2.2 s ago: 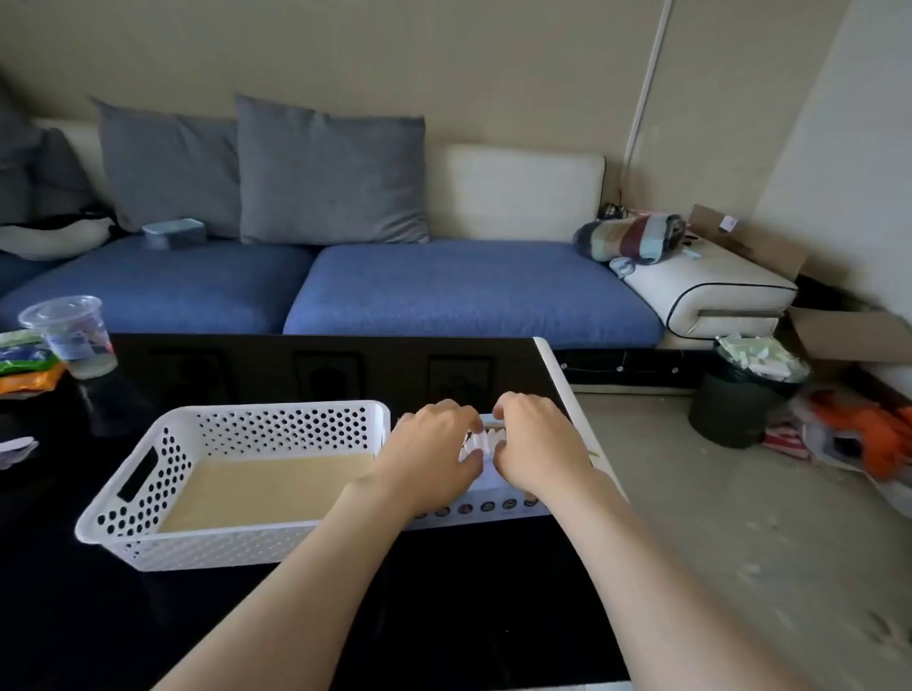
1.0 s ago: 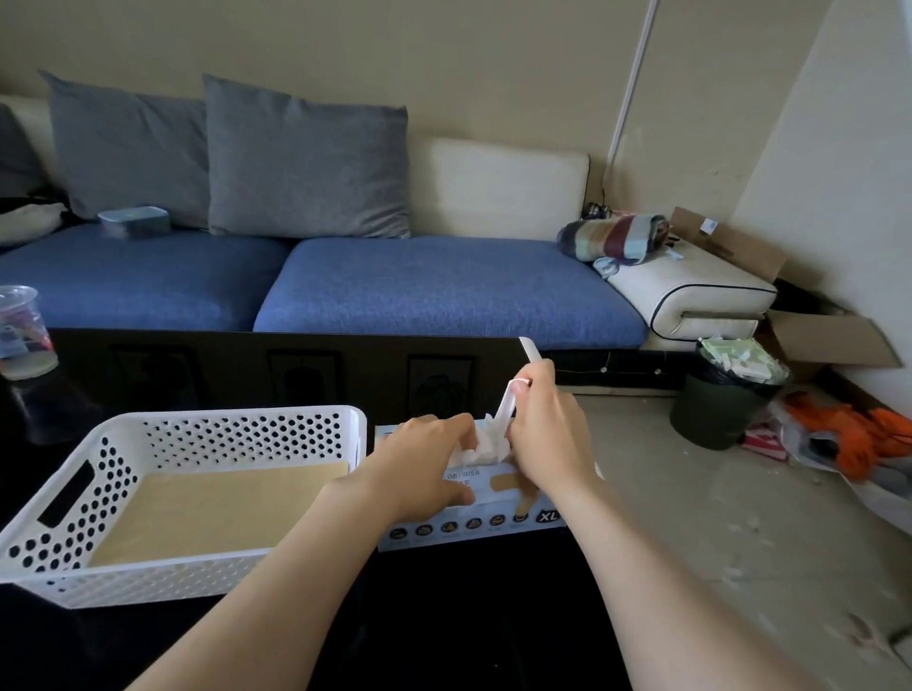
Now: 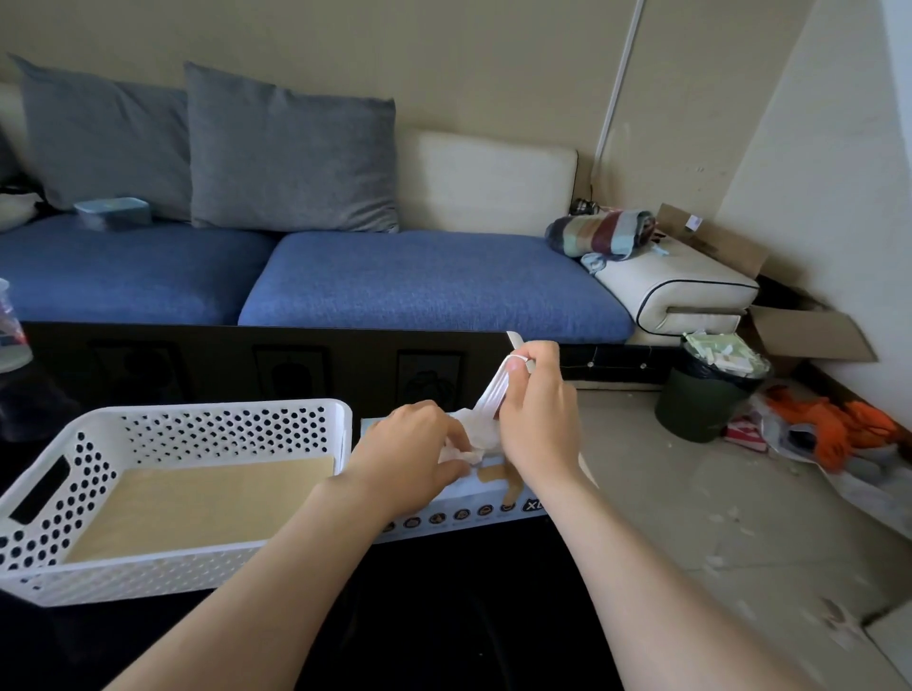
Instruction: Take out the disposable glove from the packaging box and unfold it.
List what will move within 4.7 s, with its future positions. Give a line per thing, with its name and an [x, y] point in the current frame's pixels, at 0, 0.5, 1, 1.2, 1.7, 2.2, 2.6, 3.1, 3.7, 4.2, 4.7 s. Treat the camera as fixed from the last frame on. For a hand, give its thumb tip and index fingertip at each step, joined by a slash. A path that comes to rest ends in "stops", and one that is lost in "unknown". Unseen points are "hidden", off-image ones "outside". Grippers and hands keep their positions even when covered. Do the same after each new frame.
white disposable glove: [482, 416] [476, 426] [476, 435] [461, 446] [465, 447] [468, 445] [451, 444] [441, 432] [451, 438] [461, 419] [467, 413]
left hand: [475, 460]/[471, 443] [479, 445]/[467, 412] [460, 424]/[452, 434] [453, 414]/[446, 427] [449, 470]/[442, 446] [447, 424]/[442, 434] [427, 394]/[419, 411] [409, 360]/[408, 380] [428, 412]/[430, 373] [457, 462]/[440, 425] [412, 364]/[449, 397]
right hand: [523, 357]/[518, 358] [492, 354]/[485, 358] [526, 381]/[511, 369] [442, 453]/[450, 425] [499, 414]/[487, 427] [515, 405]/[500, 399] [425, 445]/[455, 409] [427, 474]/[467, 469] [463, 377]/[479, 419] [507, 357]/[483, 347] [486, 360]/[516, 380]

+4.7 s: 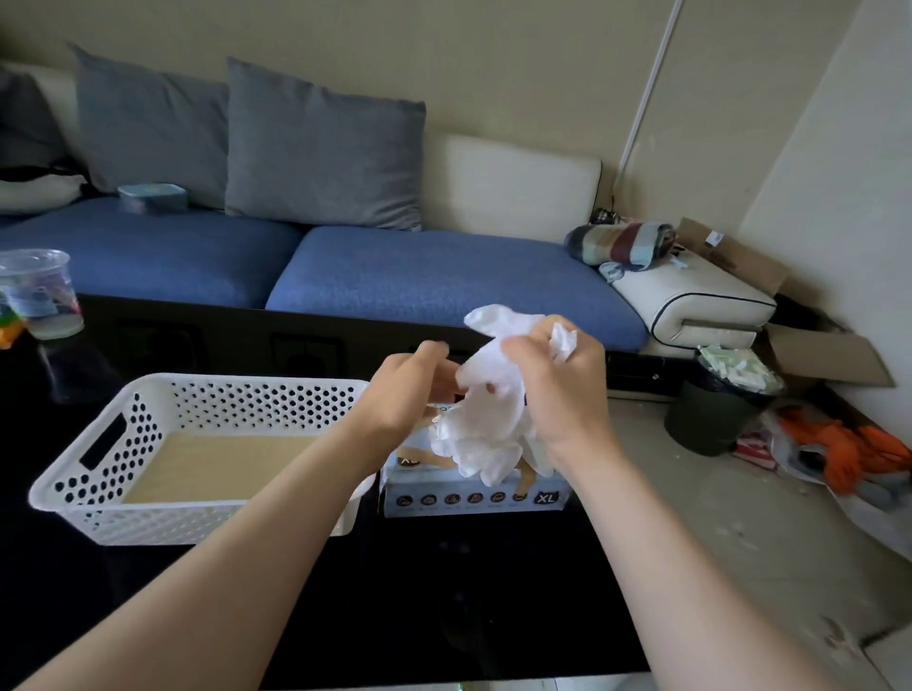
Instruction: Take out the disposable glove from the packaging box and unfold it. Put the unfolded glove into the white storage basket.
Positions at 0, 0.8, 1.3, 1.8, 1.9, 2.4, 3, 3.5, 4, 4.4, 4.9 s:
white disposable glove: [493, 396] [236, 497] [233, 477] [194, 432] [180, 438] [166, 452] [155, 451] [144, 458] [173, 462] [176, 463] [190, 463]
left hand: [443, 350]/[474, 383] [358, 339]/[351, 331] [283, 345]/[294, 350] [190, 378]/[213, 365] [170, 395]/[212, 395] [162, 453]/[194, 435] [151, 473]/[173, 456] [150, 487]/[155, 476] [151, 473]/[174, 463] [154, 478]/[187, 454] [212, 487]/[232, 443]
right hand: [512, 348]/[540, 368] [354, 423]/[352, 406] [358, 399]/[377, 419] [299, 373]/[307, 382] [279, 382]/[290, 384] [275, 406]/[270, 402] [278, 490]/[267, 495] [262, 491]/[272, 499] [319, 442]/[298, 425] [315, 446]/[305, 443] [312, 439]/[295, 436]

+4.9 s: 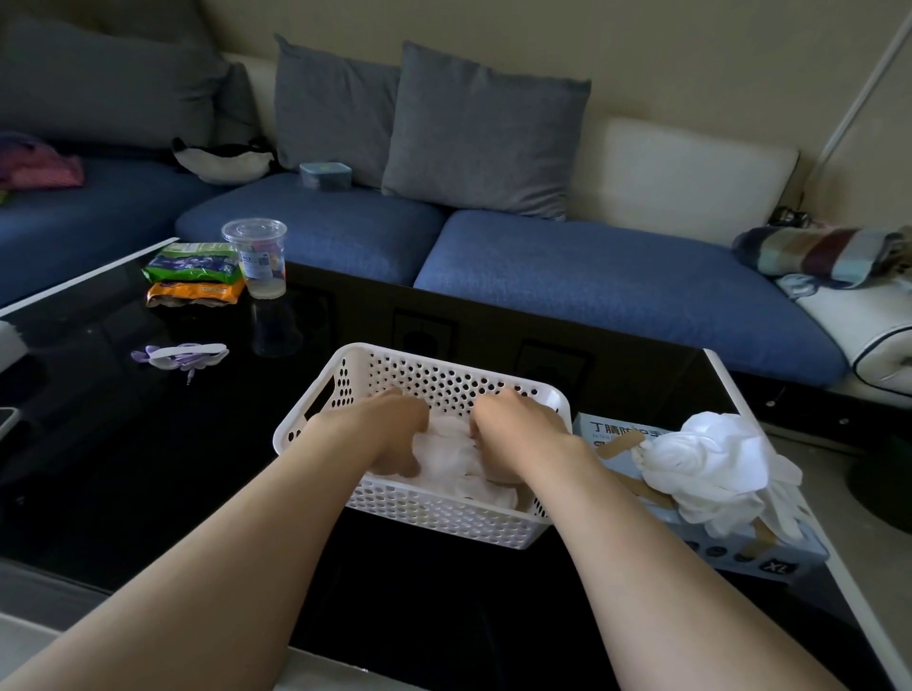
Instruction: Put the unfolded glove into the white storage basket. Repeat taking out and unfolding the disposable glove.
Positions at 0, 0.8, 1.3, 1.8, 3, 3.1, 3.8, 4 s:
white disposable glove: [443, 459] [474, 475] stops
white disposable glove: [714, 469] [714, 469] [714, 469] [727, 481] [678, 445] [667, 438] [667, 478] [669, 478]
left hand: [407, 468]/[420, 427] [475, 438]/[469, 430] [622, 433]/[628, 423] [705, 454]/[698, 421] [639, 356]/[631, 386] [632, 354]/[648, 370] [644, 366]/[654, 328] [639, 364]/[657, 356]
right hand: [502, 439]/[482, 431] [502, 387]/[501, 393] [700, 420]/[682, 375] [708, 408]/[695, 417] [683, 360]/[665, 377] [666, 354]/[676, 340] [643, 365]/[629, 360] [644, 366]/[632, 361]

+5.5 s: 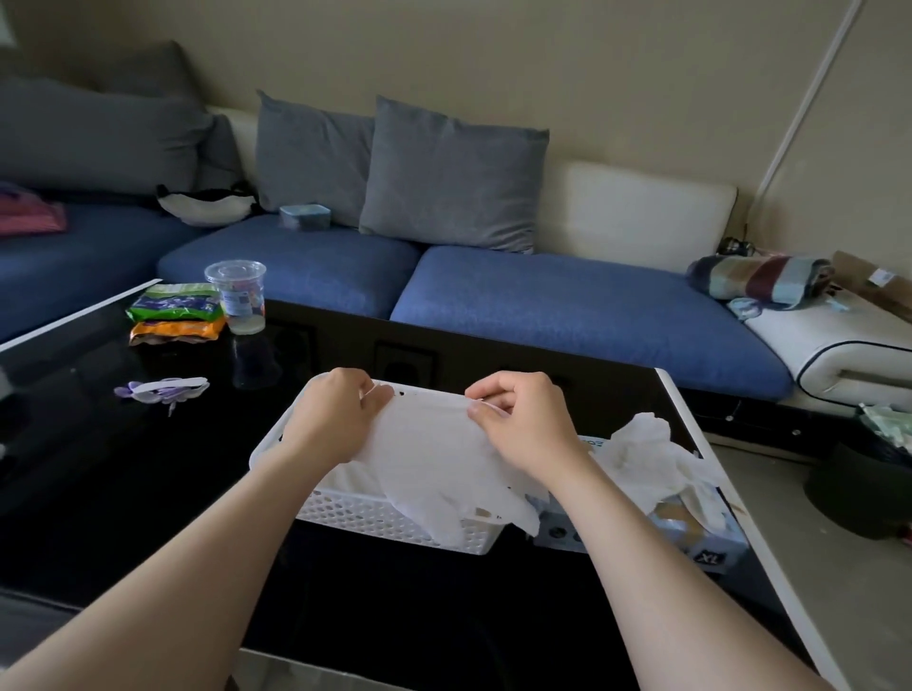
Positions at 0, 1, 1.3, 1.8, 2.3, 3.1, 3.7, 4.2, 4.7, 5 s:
white disposable glove: [439, 463] [394, 466] [392, 469] [413, 474] [412, 455] stops
white disposable glove: [653, 463] [653, 463] [653, 463] [653, 463] [653, 463] [591, 462] [596, 441] [577, 408] [527, 405] [511, 396]
left hand: [384, 379]/[365, 405] [321, 439]/[349, 430] [361, 467]/[375, 452] [391, 466]/[384, 449] [541, 486]/[518, 454] [618, 484]/[597, 450] [626, 504]/[590, 456] [586, 353]/[608, 412] [552, 402]/[550, 374] [532, 392]/[538, 388]
right hand: [470, 406]/[467, 397] [450, 423]/[431, 425] [425, 510]/[413, 483] [440, 438]/[439, 445] [557, 403]/[546, 400] [639, 415]/[624, 431] [682, 373]/[680, 395] [670, 354]/[643, 350] [577, 376]/[561, 380] [570, 364]/[560, 376]

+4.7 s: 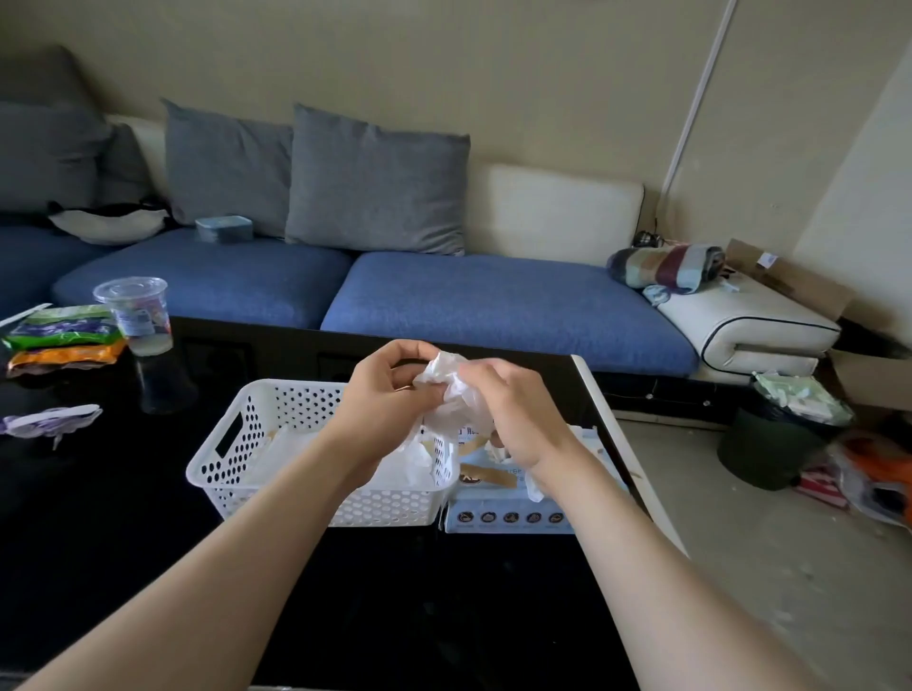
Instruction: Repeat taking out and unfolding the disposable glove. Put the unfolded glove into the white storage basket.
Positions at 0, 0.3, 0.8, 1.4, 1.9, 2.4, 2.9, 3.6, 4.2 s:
white disposable glove: [450, 400] [427, 394] [419, 419] [412, 407] [441, 437] [433, 440] [409, 447] [323, 436] [294, 440]
left hand: [443, 392]/[441, 366] [422, 384]/[429, 380] [432, 378]/[437, 372] [406, 325]/[420, 364] [437, 360]/[440, 352] [405, 328]/[406, 358] [359, 365]/[356, 404] [288, 394]/[316, 403] [271, 445]/[288, 427]
right hand: [461, 365]/[449, 370] [452, 354]/[443, 366] [421, 346]/[427, 358] [448, 341]/[445, 342] [434, 356]/[434, 356] [468, 407]/[466, 423] [461, 404]/[457, 416] [397, 395]/[394, 397] [359, 410]/[376, 412]

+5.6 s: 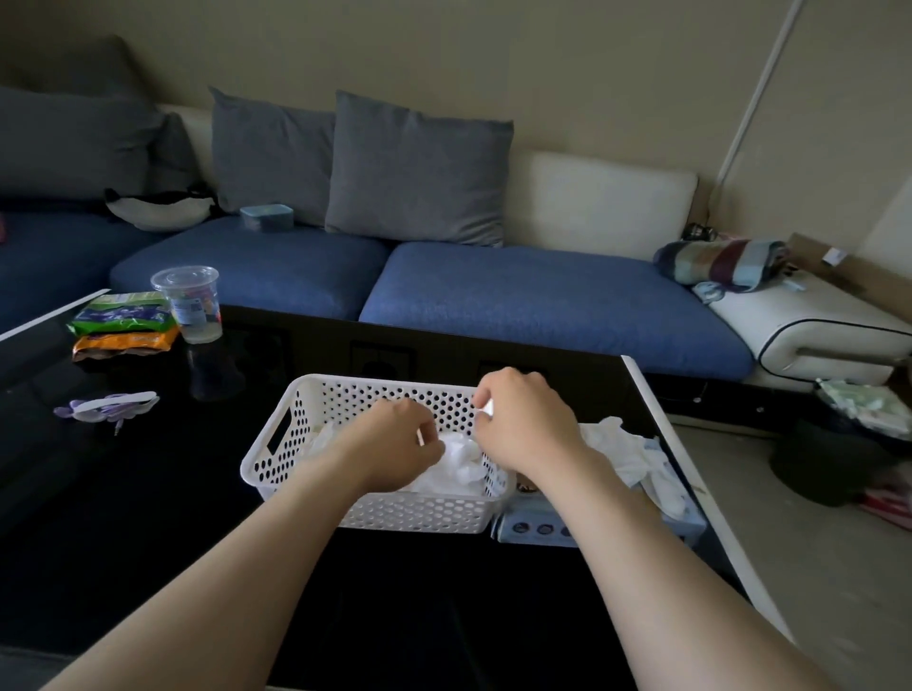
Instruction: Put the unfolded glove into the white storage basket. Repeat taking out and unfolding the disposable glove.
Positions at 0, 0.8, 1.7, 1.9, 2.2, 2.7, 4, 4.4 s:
white disposable glove: [627, 456] [581, 457] [563, 392] [554, 384] [520, 430] [500, 415] [482, 458] [461, 450]
left hand: [441, 441]/[432, 447] [577, 496]/[565, 442] [536, 352]/[564, 409] [538, 383]/[533, 397] [520, 394]/[506, 392] [514, 392]/[490, 374] [467, 381]/[426, 429] [417, 362]/[413, 397]
right hand: [489, 412]/[482, 404] [606, 406]/[596, 428] [630, 345]/[596, 349] [602, 372]/[579, 358] [534, 360]/[531, 371] [544, 395]/[521, 384] [549, 442]/[546, 464] [532, 411]/[516, 430]

